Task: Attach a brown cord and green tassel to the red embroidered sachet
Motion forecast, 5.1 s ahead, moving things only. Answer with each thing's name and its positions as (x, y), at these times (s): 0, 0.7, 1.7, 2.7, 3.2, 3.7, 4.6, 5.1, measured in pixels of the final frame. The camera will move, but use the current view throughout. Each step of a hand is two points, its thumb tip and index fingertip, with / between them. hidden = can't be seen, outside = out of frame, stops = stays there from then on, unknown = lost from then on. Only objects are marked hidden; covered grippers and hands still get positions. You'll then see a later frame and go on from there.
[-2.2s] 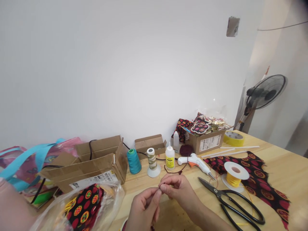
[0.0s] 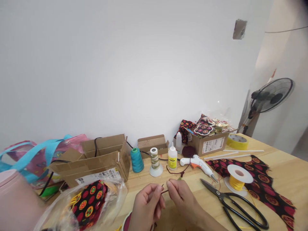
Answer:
brown cord: (164, 191) (163, 190) (163, 192) (150, 196) (153, 190) (151, 182) (142, 180) (152, 205)
glue bottle with yellow label: (173, 158) (173, 158) (173, 158) (172, 162) (172, 172) (169, 176) (163, 188) (172, 169)
left hand: (163, 184)/(165, 193) (163, 186)/(163, 195) (166, 189)/(165, 204) (152, 186)/(154, 181) (154, 184)/(154, 187) (152, 181)/(153, 190) (144, 178)/(147, 180) (157, 186)/(159, 191)
right hand: (166, 181)/(174, 196) (164, 185)/(164, 194) (164, 186)/(167, 194) (170, 166)/(167, 154) (176, 172)/(163, 170) (178, 177)/(163, 169) (163, 197)/(158, 180) (177, 159)/(168, 161)

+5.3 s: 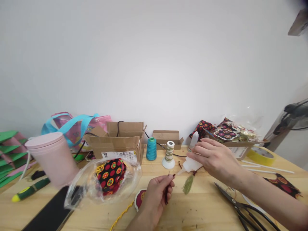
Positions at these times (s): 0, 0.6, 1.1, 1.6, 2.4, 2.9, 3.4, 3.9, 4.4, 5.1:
brown cord: (167, 191) (168, 193) (167, 193) (167, 193) (168, 193) (168, 195) (168, 194) (168, 191) (172, 190) (177, 179)
glue bottle with yellow label: (192, 164) (190, 165) (190, 166) (189, 166) (190, 168) (189, 168) (189, 168) (194, 152) (183, 165) (187, 164)
left hand: (173, 175)/(175, 182) (174, 175)/(175, 185) (175, 175)/(175, 185) (176, 176)/(175, 185) (177, 177)/(176, 187) (176, 177)/(176, 188) (176, 177)/(176, 187) (175, 175)/(176, 183) (179, 177)/(180, 184) (181, 178)/(181, 192)
right hand: (196, 154)/(188, 155) (192, 157)/(186, 158) (190, 159)/(188, 160) (189, 161)/(186, 161) (191, 160)/(189, 160) (188, 160)/(189, 162) (188, 160)/(189, 163) (191, 159)/(189, 147) (181, 173)/(182, 154) (185, 176)/(184, 183)

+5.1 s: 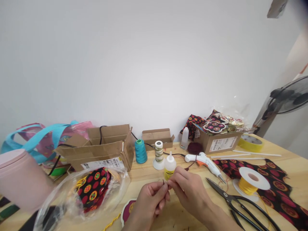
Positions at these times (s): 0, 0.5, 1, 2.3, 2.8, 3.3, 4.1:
brown cord: (165, 184) (168, 189) (164, 184) (164, 184) (166, 186) (165, 184) (164, 183)
left hand: (168, 183)/(169, 197) (168, 185)/(169, 199) (168, 184)/(168, 199) (168, 184)/(169, 199) (170, 186)/(171, 202) (168, 185)/(170, 200) (165, 181)/(167, 189)
right hand: (172, 180)/(172, 187) (176, 172)/(182, 187) (166, 186)/(166, 190) (170, 183)/(164, 184) (167, 186)/(176, 190) (169, 185)/(166, 186) (173, 173)/(172, 175)

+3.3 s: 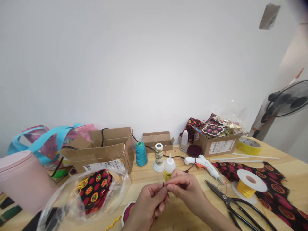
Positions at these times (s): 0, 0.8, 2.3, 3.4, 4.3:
brown cord: (165, 185) (164, 184) (158, 188) (154, 203) (154, 204)
glue bottle with yellow label: (170, 169) (170, 169) (172, 168) (175, 172) (175, 173)
left hand: (168, 186)/(169, 201) (165, 183)/(167, 190) (158, 181)/(161, 182) (162, 185)/(166, 185) (161, 186)/(166, 185)
right hand: (169, 185)/(166, 187) (173, 175)/(172, 177) (178, 161)/(170, 161) (178, 164)/(175, 164) (177, 167)/(177, 165)

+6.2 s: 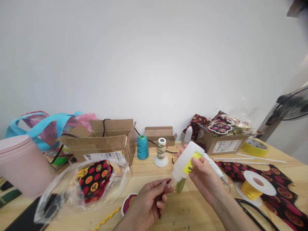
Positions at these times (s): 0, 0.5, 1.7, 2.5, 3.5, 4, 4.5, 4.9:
glue bottle with yellow label: (188, 160) (194, 157) (192, 159) (191, 161) stops
right hand: (192, 156)/(186, 146) (195, 153)/(193, 145) (192, 157)/(189, 151) (190, 159)/(189, 151) (188, 161)/(189, 152) (191, 160)/(191, 148) (188, 164)/(189, 157) (188, 166)/(189, 157)

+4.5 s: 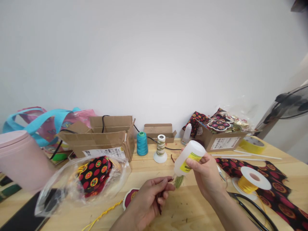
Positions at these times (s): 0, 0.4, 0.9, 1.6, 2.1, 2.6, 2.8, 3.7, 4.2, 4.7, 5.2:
right hand: (186, 160)/(187, 153) (187, 161)/(188, 153) (189, 159)/(190, 152) (195, 148)/(192, 143) (192, 150)/(189, 143) (190, 153)/(189, 143) (189, 154)/(187, 145) (187, 157)/(187, 149) (183, 164)/(184, 155) (177, 172)/(180, 157) (188, 160)/(190, 153)

